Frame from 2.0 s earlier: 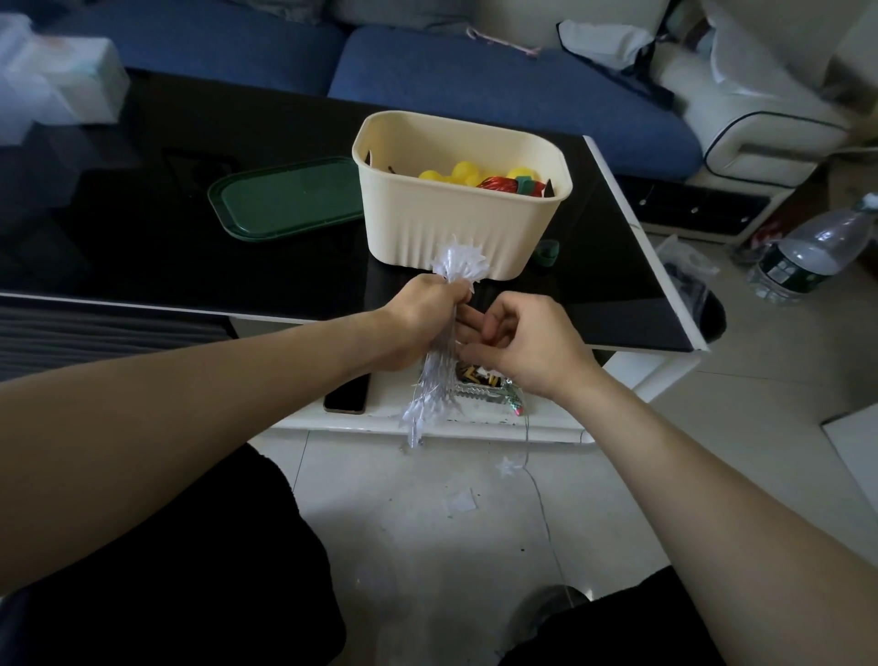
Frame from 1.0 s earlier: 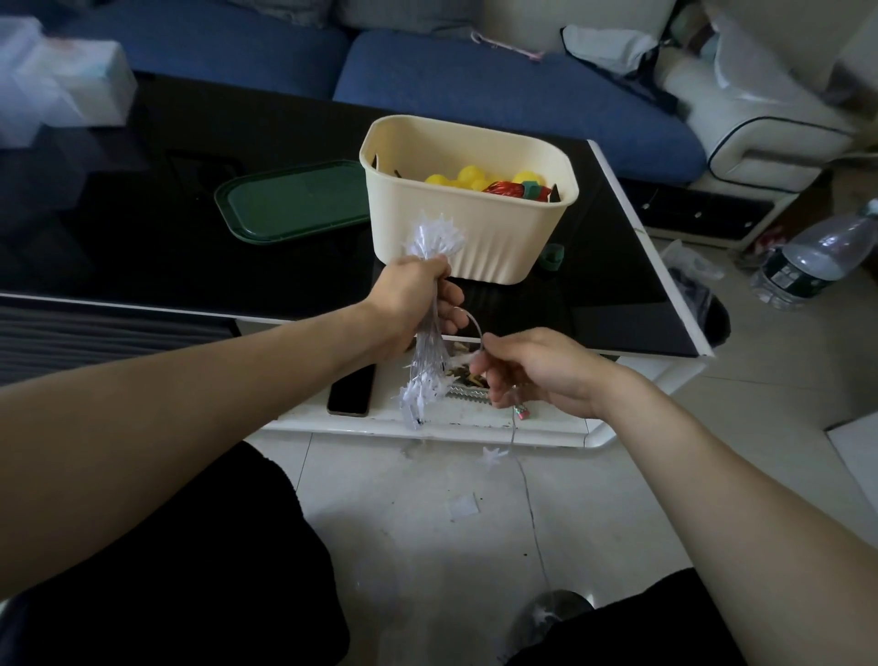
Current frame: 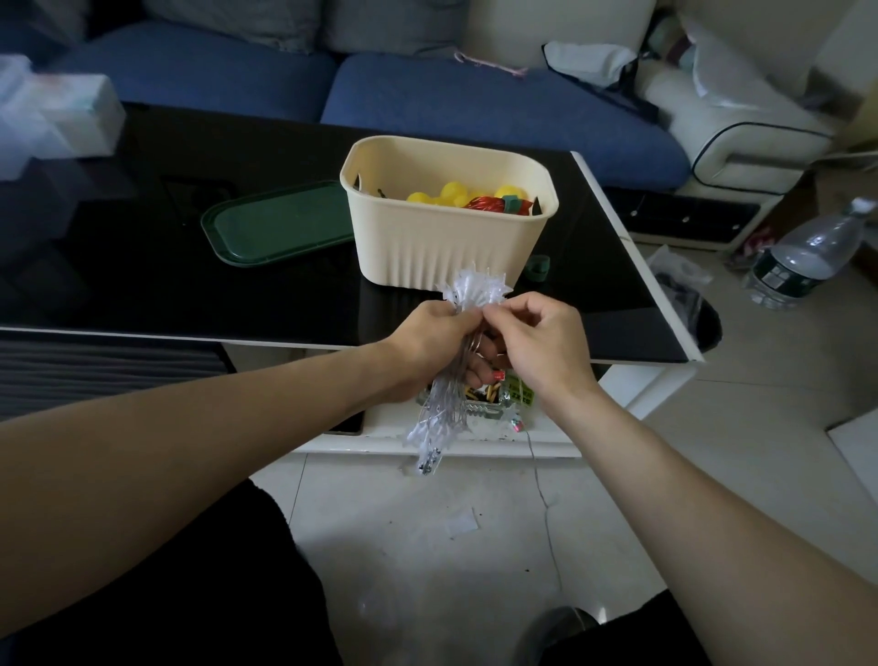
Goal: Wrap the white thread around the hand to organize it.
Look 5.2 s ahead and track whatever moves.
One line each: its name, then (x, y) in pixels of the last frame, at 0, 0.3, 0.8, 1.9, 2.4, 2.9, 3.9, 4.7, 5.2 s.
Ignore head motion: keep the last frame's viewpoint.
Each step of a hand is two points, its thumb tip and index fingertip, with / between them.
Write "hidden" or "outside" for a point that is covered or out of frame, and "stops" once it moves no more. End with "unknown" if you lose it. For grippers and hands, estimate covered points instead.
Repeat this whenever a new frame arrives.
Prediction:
white star string lights: (454, 365) (453, 366) (445, 354) (396, 325) (422, 342) (447, 362) (425, 388) (428, 369) (444, 376)
left hand: (481, 310)/(487, 338) (486, 311)/(481, 349) (466, 306)/(470, 329) (394, 269)/(399, 275) (434, 279)/(428, 289) (462, 310)/(474, 328) (444, 349)/(459, 362) (455, 323)/(464, 341) (476, 327)/(481, 353)
right hand: (486, 305)/(483, 316) (487, 310)/(494, 319) (464, 318)/(469, 327) (507, 392)/(524, 413) (484, 373)/(485, 380) (495, 389)/(467, 394) (434, 377)/(484, 367) (473, 325)/(468, 338) (473, 325)/(477, 332)

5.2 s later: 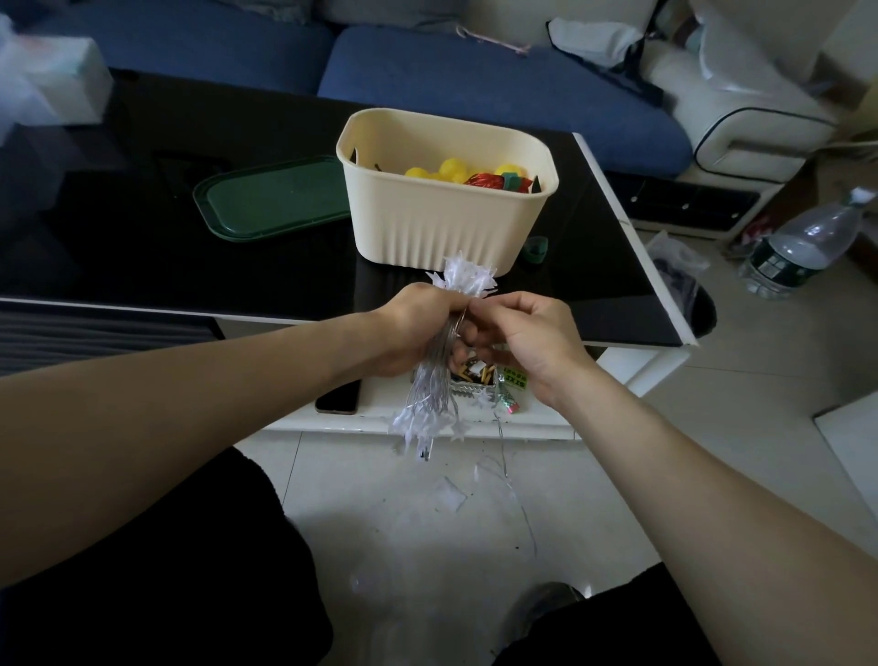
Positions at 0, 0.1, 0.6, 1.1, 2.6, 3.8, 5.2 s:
white star string lights: (439, 354) (441, 353) (415, 359) (419, 328) (396, 313) (439, 354) (433, 364)
left hand: (472, 306)/(477, 331) (474, 305)/(480, 335) (436, 316)/(454, 333) (434, 274)/(449, 295) (412, 256)/(417, 261) (461, 311)/(468, 328) (482, 364)/(461, 347)
right hand: (470, 304)/(473, 310) (471, 305)/(474, 312) (431, 354)/(420, 319) (444, 341)/(459, 317) (473, 403)/(484, 403) (461, 375)/(458, 383) (462, 399)/(477, 408)

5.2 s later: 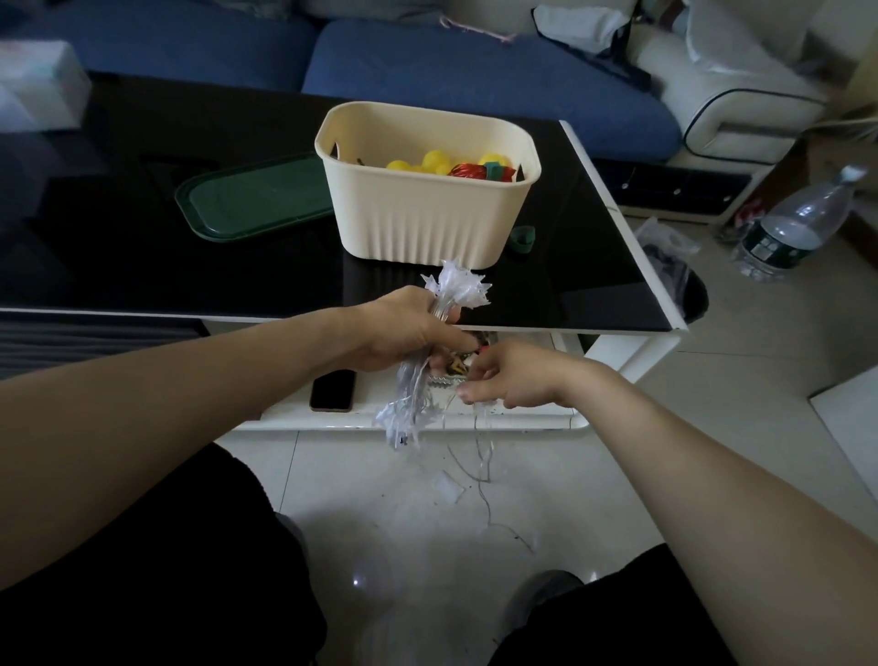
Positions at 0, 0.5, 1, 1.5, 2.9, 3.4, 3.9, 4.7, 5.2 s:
white star string lights: (421, 357) (402, 362) (409, 364) (419, 356) (452, 348) (432, 345) (417, 334) (394, 314) (414, 319)
left hand: (469, 355)/(447, 339) (441, 361)/(432, 350) (444, 367)/(440, 352) (458, 355)/(448, 342) (477, 303)/(496, 330) (473, 294)/(474, 320) (443, 265)/(447, 286) (409, 248)/(409, 262) (434, 263)/(434, 270)
right hand: (451, 392)/(467, 400) (486, 393)/(485, 383) (503, 389)/(505, 388) (533, 426)/(529, 408) (473, 315)/(492, 306) (475, 285)/(482, 296) (428, 325)/(429, 347) (511, 329)/(514, 378) (477, 353)/(479, 373)

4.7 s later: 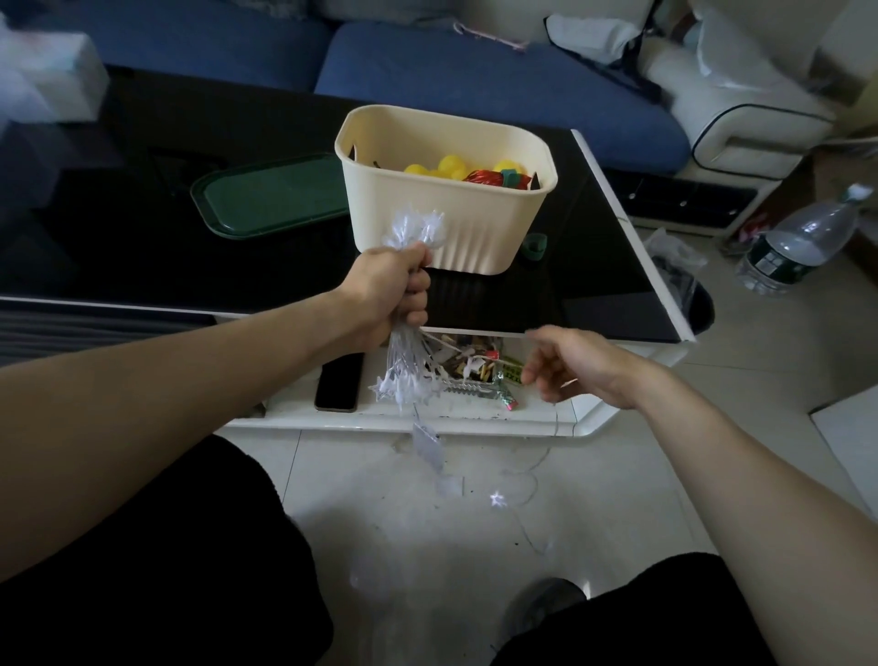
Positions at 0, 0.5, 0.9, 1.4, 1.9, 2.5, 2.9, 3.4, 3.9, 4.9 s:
white star string lights: (407, 317) (427, 323) (436, 343) (442, 363) (430, 361) (427, 350) (429, 357) (445, 345) (415, 304) (413, 310)
left hand: (424, 251)/(425, 265) (448, 267)/(449, 275) (452, 289)/(458, 299) (471, 316)/(483, 340) (463, 310)/(468, 336) (453, 299)/(455, 311) (463, 312)/(470, 331) (480, 300)/(475, 325) (428, 256)/(438, 275) (431, 258)/(431, 270)
right hand: (522, 336)/(524, 385) (489, 358)/(490, 378) (466, 376)/(478, 364) (456, 382)/(486, 362) (453, 379)/(489, 350) (497, 341)/(499, 357) (497, 319)/(480, 319) (485, 299)/(483, 296) (474, 327)/(480, 326) (477, 349)/(478, 364)

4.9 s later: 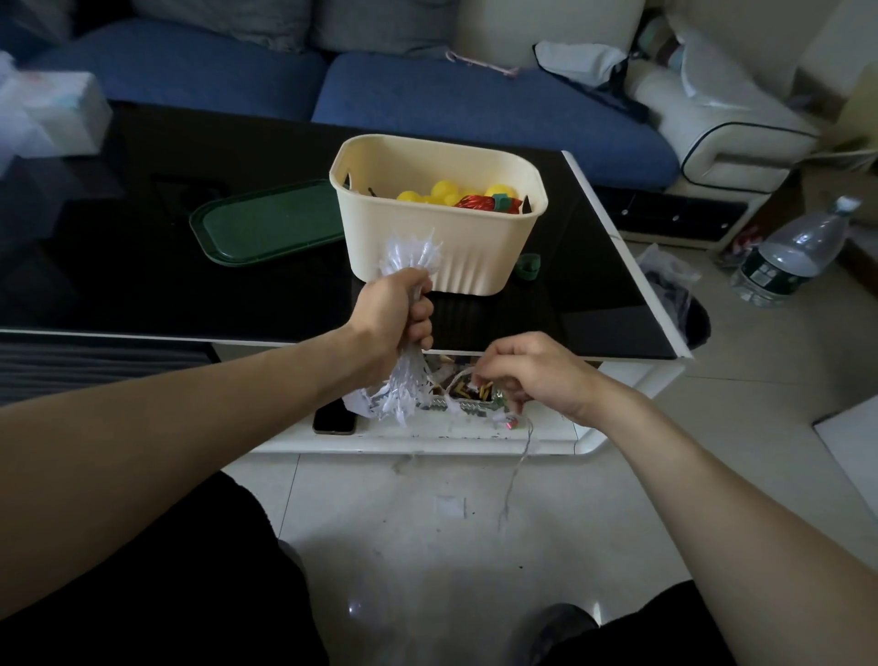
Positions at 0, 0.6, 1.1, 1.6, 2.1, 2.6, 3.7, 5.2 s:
white star string lights: (409, 334) (431, 375) (418, 382) (421, 348) (415, 355) (441, 357) (408, 323) (416, 365)
left hand: (425, 282)/(425, 294) (452, 325)/(465, 345) (454, 331)/(464, 360) (448, 299)/(451, 319) (444, 308)/(447, 327) (470, 309)/(476, 341) (404, 263)/(416, 270) (444, 320)/(455, 335)
right hand: (473, 371)/(475, 386) (449, 390)/(485, 367) (429, 376)/(471, 348) (470, 335)/(457, 349) (478, 314)/(459, 331) (475, 306)/(482, 307) (470, 339)/(478, 374) (448, 320)/(477, 333)

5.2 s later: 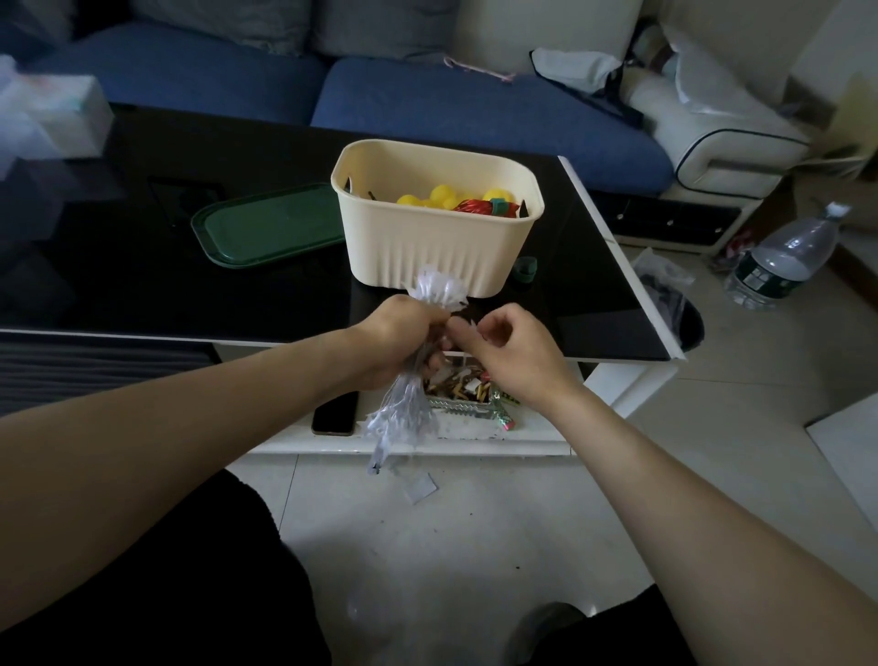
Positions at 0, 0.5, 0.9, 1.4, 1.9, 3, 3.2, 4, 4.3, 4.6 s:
white star string lights: (416, 365) (416, 347) (428, 350) (416, 349) (418, 301) (444, 323) (437, 309) (434, 328) (433, 353) (439, 354)
left hand: (443, 321)/(454, 336) (444, 299)/(443, 321) (454, 305)/(459, 332) (440, 297)/(439, 318) (411, 232)/(424, 242) (433, 250)/(444, 260) (429, 242)/(438, 251) (434, 286)/(445, 301) (441, 292)/(447, 312) (456, 292)/(473, 317)
right hand: (447, 321)/(475, 335) (463, 309)/(453, 317) (458, 307)/(457, 307) (429, 370)/(437, 285) (468, 346)/(460, 346) (439, 284)/(433, 331) (433, 275)/(431, 320) (444, 301)/(431, 313) (529, 287)/(528, 264) (543, 297)/(521, 258)

